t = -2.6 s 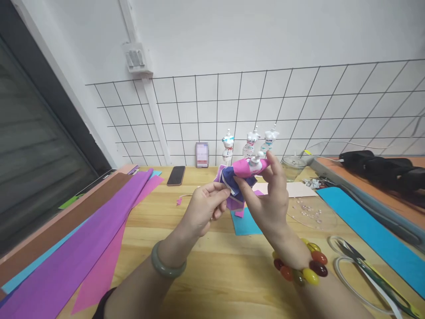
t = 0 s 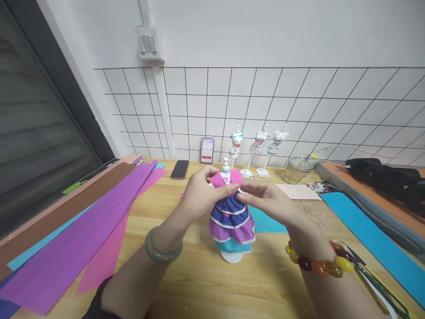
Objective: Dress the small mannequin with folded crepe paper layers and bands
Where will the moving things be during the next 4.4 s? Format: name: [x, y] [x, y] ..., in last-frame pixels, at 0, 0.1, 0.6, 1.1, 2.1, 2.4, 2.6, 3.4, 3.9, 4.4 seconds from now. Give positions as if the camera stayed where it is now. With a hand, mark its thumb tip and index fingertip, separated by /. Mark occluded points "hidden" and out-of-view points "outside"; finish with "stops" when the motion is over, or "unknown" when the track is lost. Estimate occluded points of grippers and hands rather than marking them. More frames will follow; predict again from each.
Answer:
small mannequin in tiered crepe paper dress: [230, 215] [231, 216] [234, 217] [251, 210] [257, 215] [256, 215] [256, 213] [258, 208] [240, 199] [230, 199]
left hand: [240, 186]/[225, 178] [239, 185]/[224, 178] [246, 194]/[225, 161] [237, 188]/[244, 178] [240, 191]/[253, 188] [238, 192]/[251, 192] [240, 191]/[251, 193] [245, 203]/[263, 200] [241, 187]/[240, 182] [229, 192]/[231, 183]
right hand: [238, 195]/[227, 183] [233, 200]/[224, 189] [232, 210]/[222, 192] [257, 187]/[246, 180] [268, 193]/[249, 180] [268, 193]/[247, 178] [268, 194]/[247, 178] [264, 185]/[249, 175] [241, 185]/[236, 178] [237, 182]/[226, 191]

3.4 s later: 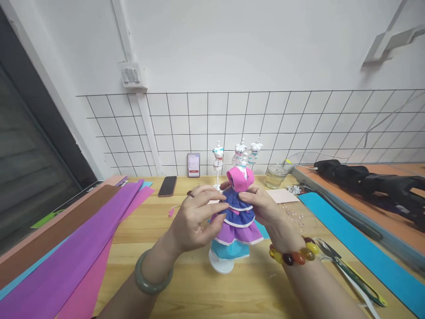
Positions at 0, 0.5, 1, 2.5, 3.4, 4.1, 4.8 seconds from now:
small mannequin in tiered crepe paper dress: [236, 217] [221, 211] [213, 212] [217, 216] [228, 218] [239, 246] [273, 302]
left hand: [223, 214]/[236, 210] [220, 199]/[220, 195] [212, 206]/[213, 196] [209, 213]/[211, 191] [226, 187]/[218, 179] [232, 177]/[229, 182] [275, 196]/[261, 205]
right hand: [238, 196]/[226, 187] [220, 197]/[216, 192] [217, 195]/[209, 205] [247, 201]/[232, 195] [286, 257]/[269, 251] [291, 272]/[277, 266] [313, 292]/[286, 275]

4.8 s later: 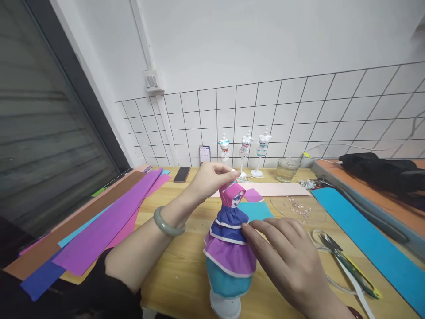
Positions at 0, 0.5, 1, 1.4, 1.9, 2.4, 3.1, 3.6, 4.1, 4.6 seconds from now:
small mannequin in tiered crepe paper dress: [230, 244] [228, 243] [228, 243] [227, 241] [226, 239] [211, 215] [201, 191] stops
left hand: [246, 174]/[237, 182] [238, 175]/[230, 184] [234, 176]/[230, 183] [232, 176]/[228, 184] [231, 176]/[225, 183] [211, 164]/[207, 169] [200, 156]/[197, 160] [202, 156]/[201, 154] [180, 167]/[182, 168] [180, 198]/[182, 210]
right hand: [259, 241]/[244, 229] [253, 242]/[243, 231] [253, 239]/[240, 226] [245, 232]/[239, 224] [248, 236]/[235, 224] [251, 228]/[246, 215] [257, 239]/[250, 228] [257, 240]/[249, 229] [257, 241]/[250, 229] [251, 240]/[256, 252]

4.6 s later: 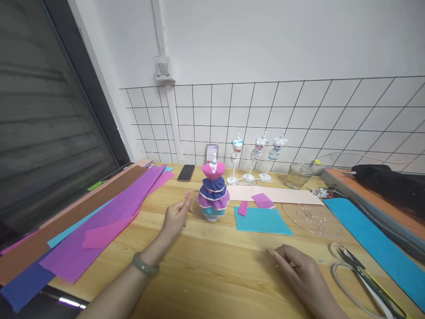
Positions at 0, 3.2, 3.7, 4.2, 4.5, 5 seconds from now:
teal crepe paper piece with white edge: [262, 221] [261, 214] [274, 232] [277, 234] [278, 230] [277, 220]
small pink crepe paper strip: [243, 208] [243, 208] [255, 217] [254, 212] [255, 213] hidden
left hand: [191, 200]/[192, 213] [244, 229]/[246, 230] [245, 230]/[250, 235] [255, 235]/[256, 237] [261, 232]/[260, 239] [278, 224]/[271, 228]

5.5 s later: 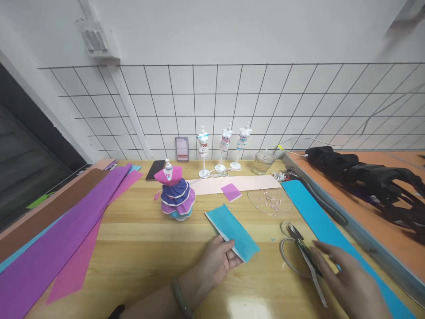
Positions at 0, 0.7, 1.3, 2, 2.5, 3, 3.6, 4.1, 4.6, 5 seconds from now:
teal crepe paper piece with white edge: [232, 232] [242, 235] [239, 235] [239, 241] [235, 242] [235, 241] [235, 241] [235, 241] [236, 246] [239, 247]
left hand: [236, 241]/[238, 235] [237, 233]/[241, 235] [226, 233]/[228, 234] [218, 256]/[220, 240] [250, 296]/[249, 263] [248, 294]/[250, 263] [246, 292]/[250, 264] [239, 298]/[242, 261] [236, 293]/[240, 255] [227, 240]/[225, 227]

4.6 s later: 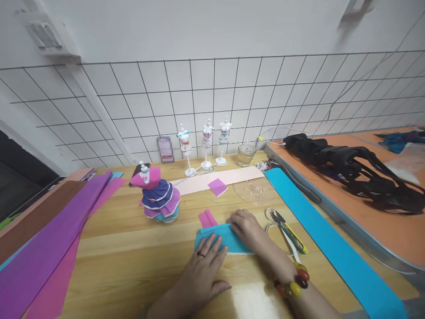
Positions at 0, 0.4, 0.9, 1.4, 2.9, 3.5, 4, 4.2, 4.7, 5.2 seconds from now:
left hand: [226, 285]/[228, 248] [214, 236]/[211, 223] [215, 223]/[217, 228] [212, 240]/[217, 234] [202, 229]/[202, 240] [199, 222]/[194, 212] [207, 241]/[206, 221] [207, 240]/[208, 227] [204, 236]/[204, 231] [204, 235]/[204, 234]
right hand: [232, 224]/[229, 225] [238, 229]/[235, 234] [251, 227]/[247, 211] [247, 232]/[244, 233] [247, 230]/[244, 235] [240, 241]/[235, 228] [242, 236]/[237, 227] [241, 237]/[236, 226] [241, 236]/[236, 233] [241, 236]/[239, 237]

